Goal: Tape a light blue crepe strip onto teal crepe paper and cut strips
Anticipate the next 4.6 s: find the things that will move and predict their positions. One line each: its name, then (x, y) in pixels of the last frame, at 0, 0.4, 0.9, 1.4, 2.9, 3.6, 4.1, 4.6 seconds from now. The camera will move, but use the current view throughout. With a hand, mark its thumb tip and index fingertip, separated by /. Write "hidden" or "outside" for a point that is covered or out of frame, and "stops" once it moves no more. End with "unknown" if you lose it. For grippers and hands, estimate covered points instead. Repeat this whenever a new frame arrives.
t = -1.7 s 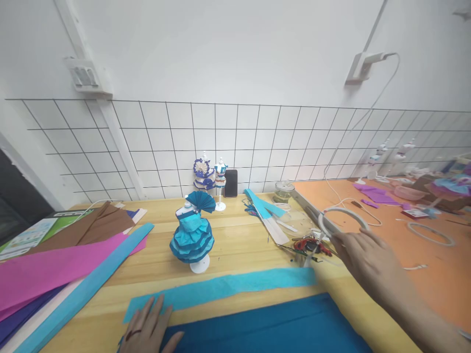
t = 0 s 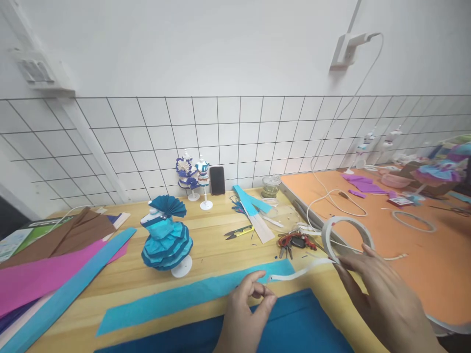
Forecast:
white double-sided tape roll: (347, 241) (323, 254) (283, 270) hidden hidden hidden hidden hidden
left hand: (271, 297)/(266, 276) (232, 307)/(241, 296) unknown
right hand: (337, 271)/(338, 265) (315, 287)/(316, 280) (283, 308)/(279, 284) unknown

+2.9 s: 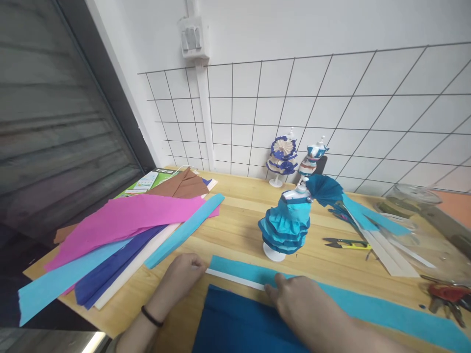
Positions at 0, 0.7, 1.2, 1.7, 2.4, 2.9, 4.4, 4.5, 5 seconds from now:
left hand: (203, 267)/(201, 276) (202, 266)/(200, 275) (202, 267)/(198, 277) (202, 266)/(201, 274) (221, 268)/(223, 276) (232, 272)/(225, 270) (239, 274)/(225, 269) (239, 273)/(225, 268) (238, 271)/(228, 266)

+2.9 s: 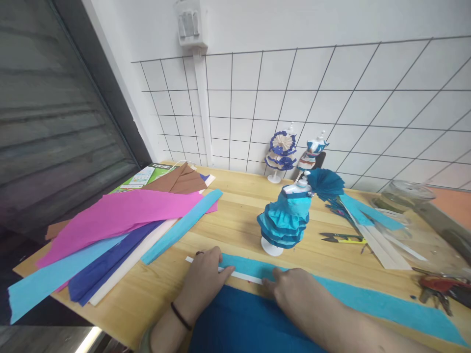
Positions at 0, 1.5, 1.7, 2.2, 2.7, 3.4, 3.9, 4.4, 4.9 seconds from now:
left hand: (230, 266)/(223, 265) (237, 269)/(223, 264) (237, 268)/(223, 263) (236, 266)/(226, 261) (256, 271)/(260, 279) (267, 275)/(262, 276) (272, 273)/(263, 275) (273, 273)/(262, 273) (275, 274)/(262, 272)
right hand: (284, 290)/(273, 290) (288, 291)/(268, 281) (287, 295)/(268, 282) (292, 298)/(269, 286) (308, 293)/(283, 289) (339, 295)/(309, 288) (346, 287)/(330, 293) (346, 302)/(321, 294) (342, 301)/(313, 289)

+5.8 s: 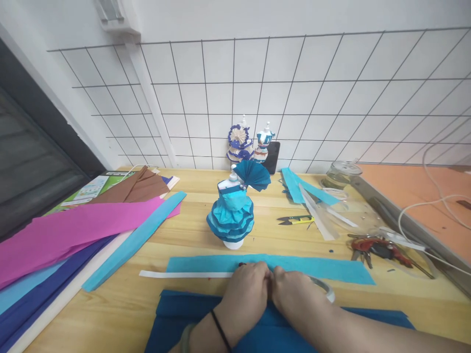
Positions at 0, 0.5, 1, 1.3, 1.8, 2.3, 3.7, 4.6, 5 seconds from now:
white double-sided tape roll: (315, 290) hidden hidden hidden hidden hidden (333, 272) (340, 280) (342, 280)
light blue crepe paper strip: (268, 264) (272, 265) (275, 265) (273, 264) (274, 262) (269, 264) (262, 262) (258, 262) (257, 262)
left hand: (262, 277)/(266, 283) (263, 272)/(268, 271) (267, 271)/(273, 271) (271, 273)/(279, 275) (267, 262)/(275, 260) (285, 263)/(299, 261) (302, 264)/(313, 258) (313, 261)/(325, 249) (316, 262)/(325, 249)
right hand: (276, 285)/(277, 292) (321, 276)/(291, 267) (333, 290)/(330, 303) (335, 285)/(330, 295) (331, 280)/(320, 284) (329, 278)/(318, 282) (326, 282)/(314, 280) (334, 289)/(314, 281) (333, 288)/(313, 278)

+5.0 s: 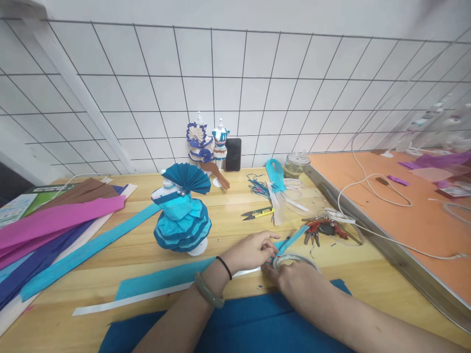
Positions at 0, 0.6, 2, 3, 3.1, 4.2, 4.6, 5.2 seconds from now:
left hand: (273, 253)/(281, 239) (241, 275)/(254, 279) (256, 269)/(263, 273) (275, 264)/(278, 263) (278, 263)/(280, 262) (288, 256)/(283, 260) (293, 256)/(283, 259) (296, 250)/(296, 254)
right hand: (288, 275)/(272, 269) (287, 278)/(267, 268) (322, 274)/(335, 285) (317, 250)/(319, 257) (318, 249)/(321, 257) (329, 246)/(327, 256) unknown

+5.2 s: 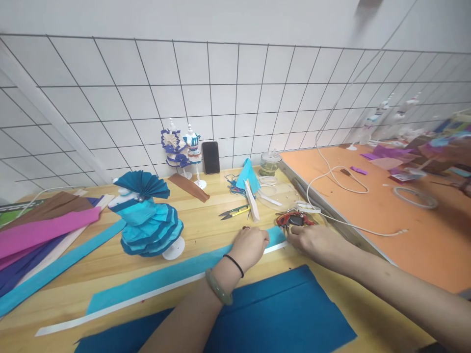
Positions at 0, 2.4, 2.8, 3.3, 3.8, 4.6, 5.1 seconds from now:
left hand: (267, 243)/(268, 247) (280, 243)/(287, 226) (242, 236)/(258, 226) (245, 313)/(243, 277) (278, 299)/(266, 262) (308, 275)/(296, 245) (295, 312)/(283, 262)

